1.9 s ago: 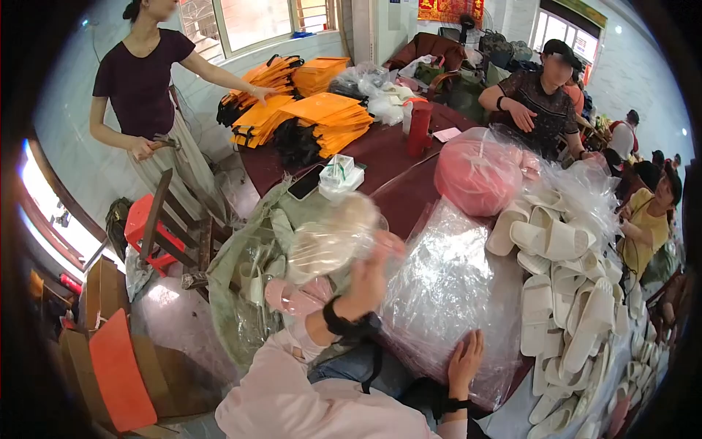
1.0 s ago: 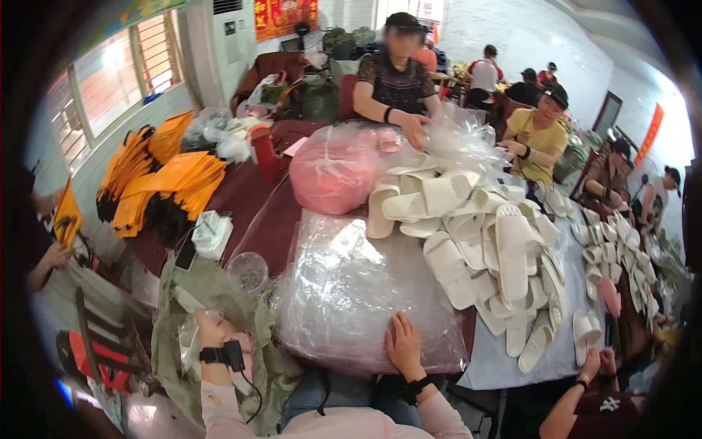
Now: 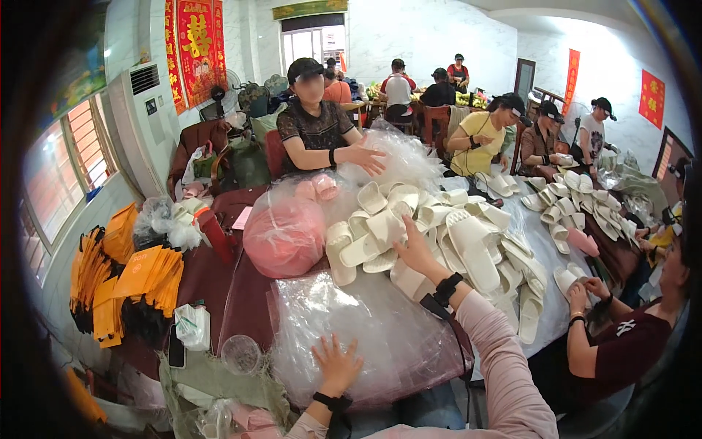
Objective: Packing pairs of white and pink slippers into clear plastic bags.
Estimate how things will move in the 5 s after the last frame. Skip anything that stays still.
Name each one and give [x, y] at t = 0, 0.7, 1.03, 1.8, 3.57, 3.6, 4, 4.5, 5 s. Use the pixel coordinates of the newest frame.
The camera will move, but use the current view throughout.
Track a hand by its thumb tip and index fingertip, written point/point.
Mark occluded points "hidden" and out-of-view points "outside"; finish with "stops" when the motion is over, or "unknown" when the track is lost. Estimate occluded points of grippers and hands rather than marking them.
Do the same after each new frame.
loose stack of clear plastic bags: [395, 162] [395, 162] [395, 162] [322, 243] [349, 335] [354, 333] [358, 336] [364, 341] [348, 338]
left hand: [361, 357]/[354, 339] [371, 355]/[362, 337] [372, 357]/[363, 338] [334, 323]/[328, 314] [307, 349]/[308, 338] [306, 352]/[305, 340] [313, 356]/[314, 344] [309, 352]/[313, 350] [297, 334]/[304, 332]
right hand: [394, 242]/[405, 213] [398, 240]/[408, 212] [396, 226]/[417, 197] [349, 248]/[354, 220] [331, 345]/[326, 312] [327, 347]/[323, 313] [333, 353]/[328, 326] [419, 317]/[446, 284] [371, 302]/[387, 287]

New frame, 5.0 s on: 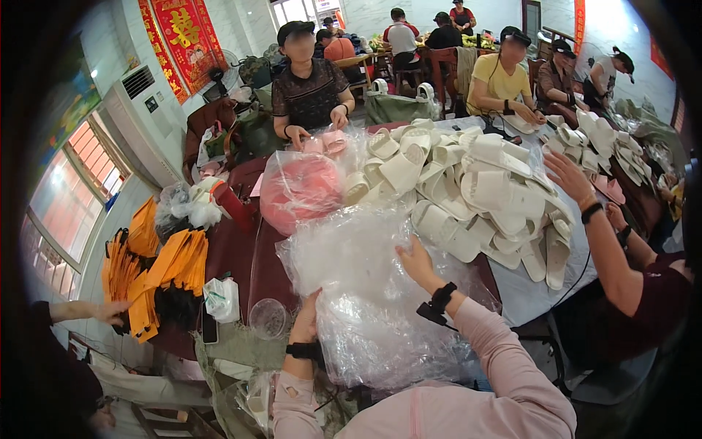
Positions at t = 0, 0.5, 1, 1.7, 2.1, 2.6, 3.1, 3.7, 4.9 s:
loose stack of clear plastic bags: [375, 291] [376, 293] [373, 295] [373, 305] [369, 300] [357, 301] [374, 307] [382, 305] [377, 293]
left hand: [323, 292]/[330, 289] [352, 299]/[350, 257] [328, 277]/[329, 251] [339, 288]/[319, 249] [342, 287]/[324, 249] [362, 297]/[346, 264] [358, 307]/[342, 263] [364, 305]/[347, 264] [358, 285]/[347, 251]
right hand: [394, 252]/[409, 235] [400, 251]/[408, 236] [402, 252]/[409, 236] [383, 258]/[368, 236] [346, 264]/[336, 240] [352, 276]/[342, 249] [352, 265]/[346, 249] [331, 226]/[324, 219] [308, 183]/[312, 182]

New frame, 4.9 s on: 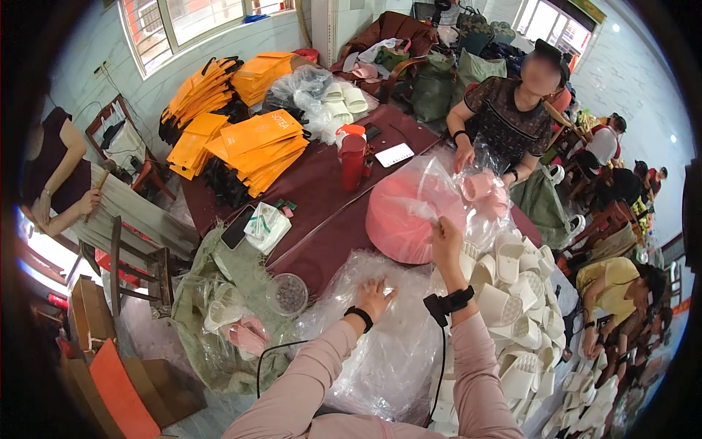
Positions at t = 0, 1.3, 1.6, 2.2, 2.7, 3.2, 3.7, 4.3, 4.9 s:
pink roll in a clear bag: [416, 214] [407, 227] stops
left hand: [375, 314]/[397, 287] [369, 313]/[391, 284] [354, 355]/[362, 337] [338, 357]/[357, 340] [272, 362]/[274, 358] [238, 422]/[239, 425] [226, 428]/[232, 425] [344, 388]/[360, 379] [346, 377]/[365, 366]
right hand: [432, 228]/[436, 230] [399, 280]/[408, 263] [394, 338]/[401, 316] [400, 348]/[411, 330] [376, 389]/[389, 373] [378, 386]/[388, 371] [371, 381]/[382, 366] [378, 394]/[390, 380] [429, 397]/[437, 392]

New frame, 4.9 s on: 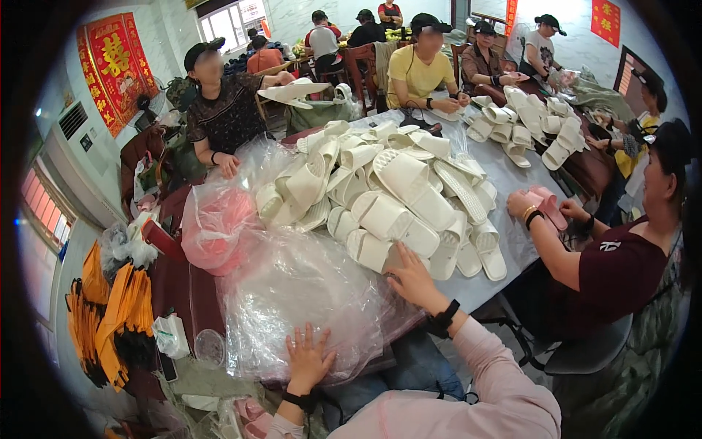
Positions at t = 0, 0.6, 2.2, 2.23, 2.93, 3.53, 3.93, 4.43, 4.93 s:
pair of white slippers: [386, 236] [374, 241] [341, 329] [341, 328] [325, 291] [314, 288] [309, 285] stops
clear plastic bag: hidden hidden [291, 299] [292, 298] [312, 300] stops
left hand: [335, 355]/[328, 331] [325, 346]/[314, 324] [294, 329]/[295, 314] [295, 329]/[297, 314] [363, 362]/[373, 349] [318, 334]/[291, 321] [326, 346]/[302, 326] [311, 335]/[309, 322] [307, 322]/[315, 322]
right hand: [391, 279]/[389, 268] [377, 260]/[373, 243] [345, 347]/[345, 333] [343, 345]/[344, 330] [331, 320]/[326, 304] [316, 310]/[317, 299] [305, 304]/[303, 288] [390, 332]/[384, 332] [365, 318]/[366, 319]

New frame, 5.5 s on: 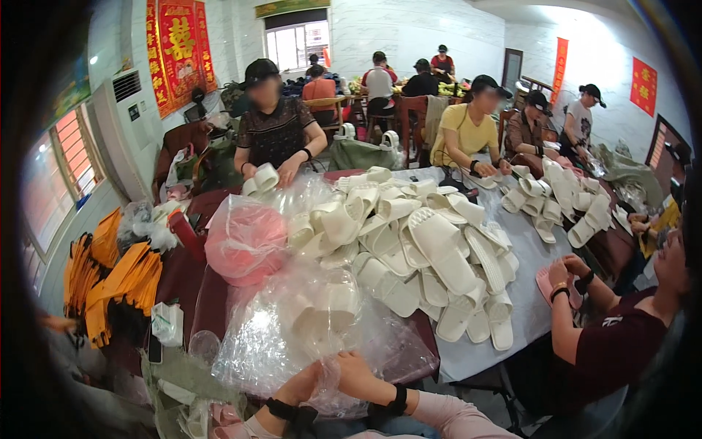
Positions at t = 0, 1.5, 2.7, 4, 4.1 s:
pair of white slippers: [327, 309] [316, 306] [329, 318] [373, 369] [371, 365]
clear plastic bag: [321, 324] [316, 320] [328, 332] [371, 374] [370, 370]
left hand: [319, 359]/[334, 360] [315, 343]/[329, 346] [331, 359]/[332, 358] [348, 409]/[353, 407] [348, 408]/[352, 405]
right hand: [333, 375]/[329, 367] [328, 397]/[321, 384] [337, 383]/[328, 366] [356, 390]/[350, 375] [357, 390]/[349, 375]

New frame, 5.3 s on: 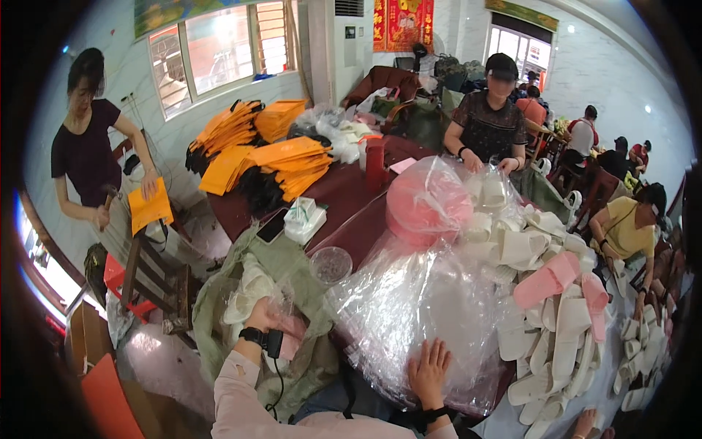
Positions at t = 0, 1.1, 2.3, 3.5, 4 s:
loose stack of clear plastic bags: [422, 318] [422, 318] [429, 328] [422, 328] [418, 332]
left hand: [277, 307]/[276, 298] [396, 332]/[406, 308] [419, 287]/[435, 270] [420, 270]/[428, 258] [417, 214]/[419, 211]
right hand: [413, 361]/[430, 343] [418, 362]/[428, 346] [430, 384]/[442, 364] [431, 270]/[431, 258] [421, 270]/[423, 257]

